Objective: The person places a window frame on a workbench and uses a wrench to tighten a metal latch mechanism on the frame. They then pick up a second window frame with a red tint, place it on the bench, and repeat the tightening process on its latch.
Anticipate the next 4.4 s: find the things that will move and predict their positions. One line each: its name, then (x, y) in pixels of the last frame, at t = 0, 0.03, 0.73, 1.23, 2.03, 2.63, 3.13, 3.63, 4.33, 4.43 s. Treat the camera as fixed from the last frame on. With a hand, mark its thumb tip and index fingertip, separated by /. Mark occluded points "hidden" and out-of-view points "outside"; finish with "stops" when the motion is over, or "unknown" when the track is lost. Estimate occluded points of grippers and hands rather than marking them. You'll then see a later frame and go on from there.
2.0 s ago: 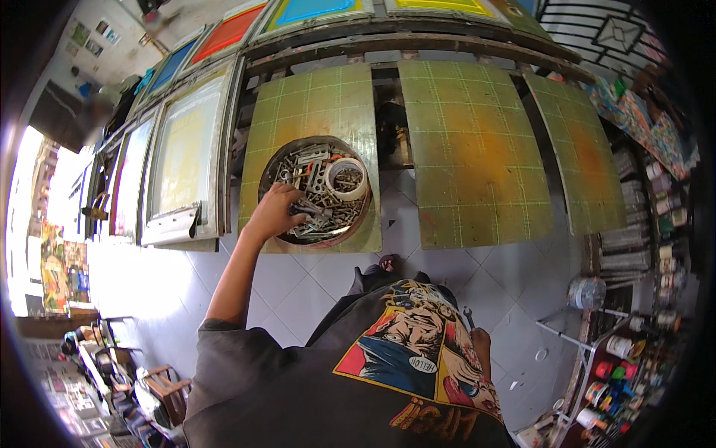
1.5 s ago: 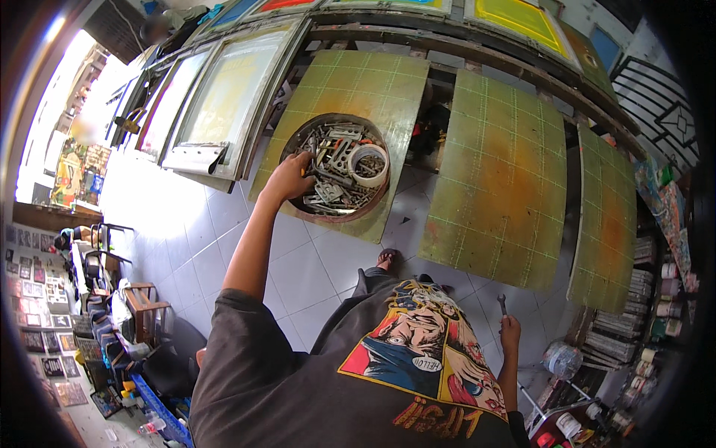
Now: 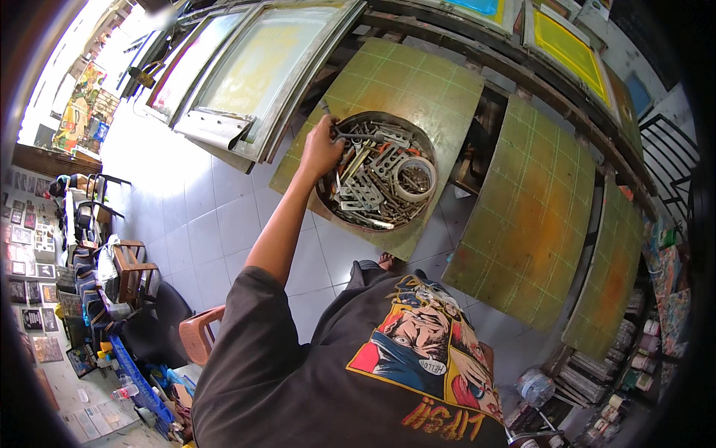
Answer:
small dark open-end wrench: hidden hidden (484, 309) (486, 303) (484, 307) (485, 303) (628, 288) (646, 278) (594, 289) (581, 293)
left hand: (342, 139)/(336, 119) (342, 140)/(337, 120) (343, 141)/(341, 130) (369, 162)/(357, 151) (359, 158)/(358, 147) (371, 127)/(375, 124) (373, 140)/(375, 126) (374, 181)/(374, 169) (372, 145)/(372, 133) (369, 144)/(369, 134)
right hand: (470, 345)/(471, 353) (470, 346)/(471, 354) (485, 317)/(480, 326) (487, 312)/(481, 322) (485, 317)/(480, 326) (487, 314)/(481, 318) (612, 283)/(611, 279) (640, 266)/(635, 262) (586, 285)/(580, 283) (573, 290)/(566, 288)

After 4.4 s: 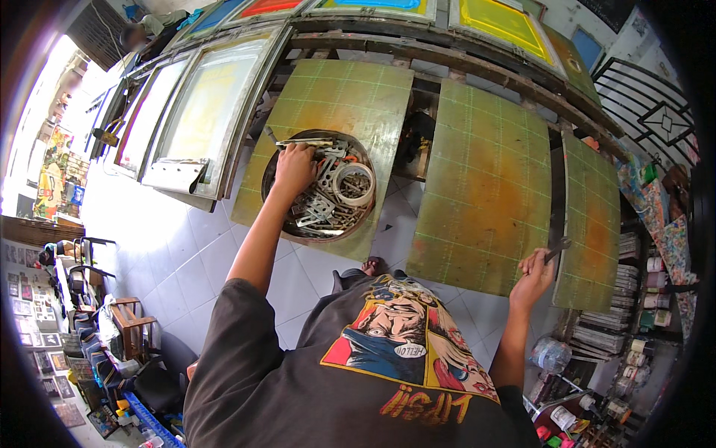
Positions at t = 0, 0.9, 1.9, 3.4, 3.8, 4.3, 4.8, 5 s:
small dark open-end wrench: (554, 252) (513, 286) (511, 265) (273, 260) (260, 263) (268, 237) (265, 241) (263, 241)
Y-shaped socket wrench: (283, 151) (292, 159) (289, 154) (293, 162) stops
left hand: (313, 162)/(312, 152) (314, 178)/(316, 165) (314, 171)/(309, 166) (283, 255)/(291, 259) (271, 259)/(276, 262) (279, 236)/(282, 239) (276, 240)/(277, 244) (275, 240)/(275, 244)
right hand: (543, 251)/(536, 251) (503, 287)/(497, 287) (503, 270)/(497, 267) (338, 169)/(332, 163) (334, 154)/(335, 152) (315, 232)/(314, 187) (318, 230)/(319, 194) (319, 230)/(318, 194)

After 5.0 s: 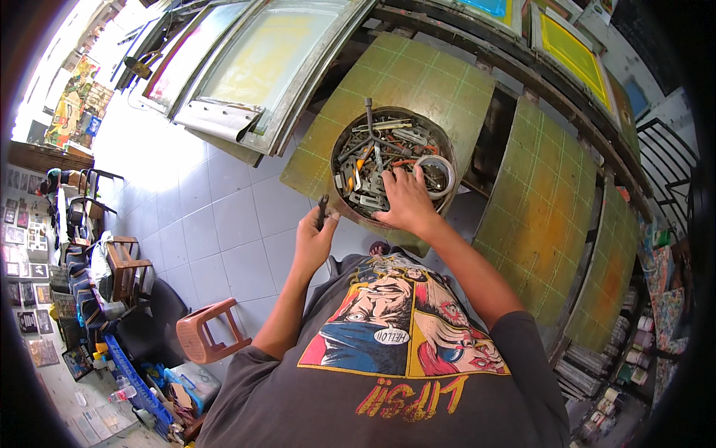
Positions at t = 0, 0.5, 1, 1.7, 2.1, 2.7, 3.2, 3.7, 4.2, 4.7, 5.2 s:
small dark open-end wrench: (321, 213) (319, 209) (317, 203) (313, 207) (320, 207) (320, 210) (326, 204) (319, 203) (358, 187) (364, 185) (360, 177)
bunch of slotted metal brackets: (375, 190) (374, 193) (382, 198) (374, 193) (371, 195) (357, 191) (353, 189) (371, 196) stops
left hand: (336, 215)/(333, 219) (333, 209)/(330, 212) (330, 205)/(328, 208) (327, 207)/(325, 211) (334, 208)/(333, 210) (334, 211)/(332, 213) (339, 206)/(338, 208) (335, 207)/(329, 196) (366, 200)/(360, 179) (362, 198)/(361, 180) (362, 186)/(357, 177)
right hand: (380, 213)/(389, 176) (381, 216)/(386, 181) (400, 179)/(409, 175) (379, 207)/(388, 184) (374, 210)/(384, 177) (362, 207)/(375, 186) (358, 207)/(368, 181) (395, 167)/(389, 161) (391, 182)/(387, 169) (403, 166)/(405, 161) (405, 174)/(408, 161)

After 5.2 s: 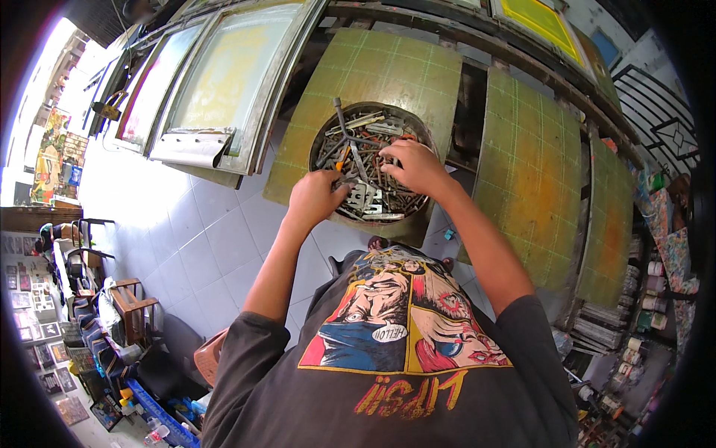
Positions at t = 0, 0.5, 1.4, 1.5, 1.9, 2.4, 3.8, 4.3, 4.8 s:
left hand: (345, 189)/(339, 181) (341, 145)/(342, 132) (307, 154)/(305, 146) (290, 172)/(287, 167) (288, 248)/(290, 250) (374, 325)/(370, 325) (274, 374)/(277, 374) (207, 309)/(211, 308) (177, 270)/(180, 272)
right hand: (386, 168)/(387, 155) (481, 229)/(483, 219) (501, 246)/(505, 240) (501, 246)/(504, 240) (497, 248)/(502, 241) (519, 253)/(520, 247) (288, 345)/(286, 340) (184, 260)/(185, 255) (147, 188)/(151, 176)

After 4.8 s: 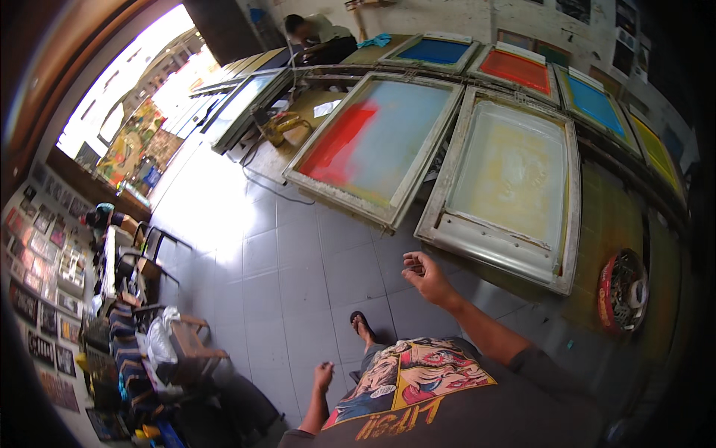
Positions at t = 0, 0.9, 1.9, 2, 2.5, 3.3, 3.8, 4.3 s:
screen frame with red-stained mesh: (373, 140) (382, 138) (390, 92) (436, 93) (657, 355) hidden hidden hidden
left hand: (333, 360)/(332, 362) (308, 158)/(305, 165) (274, 156)/(290, 158) (294, 158)/(312, 157) (547, 248)/(536, 259) (653, 368)/(651, 371) unknown
right hand: (404, 274)/(406, 258) (397, 207)/(427, 207) (466, 212)/(473, 208) (534, 263)/(530, 247) outside unknown

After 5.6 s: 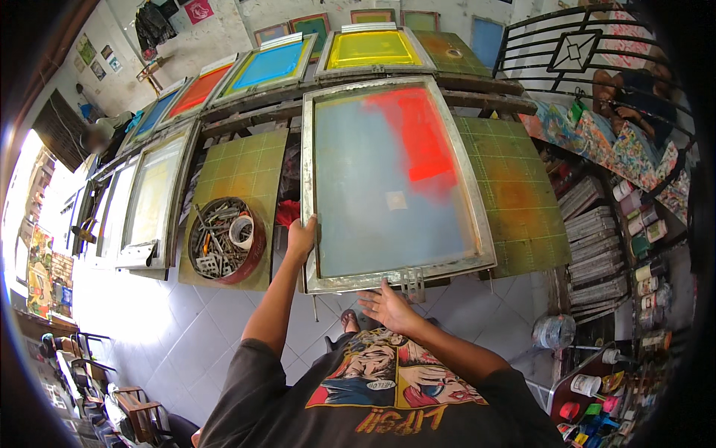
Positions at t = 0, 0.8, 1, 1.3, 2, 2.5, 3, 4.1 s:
left hand: (314, 217)/(313, 222) (310, 212)/(309, 217) (310, 211)/(309, 218) (311, 212)/(303, 216) (289, 216)/(277, 210) (210, 221)/(210, 215) (225, 213)/(227, 209) (367, 301)/(372, 285)
right hand: (384, 279)/(367, 286) (370, 275)/(351, 283) (371, 273)/(351, 283) (372, 270)/(353, 281) (388, 281)/(365, 286) (398, 286)/(377, 290) (401, 296)/(381, 297) (384, 315)/(387, 304)

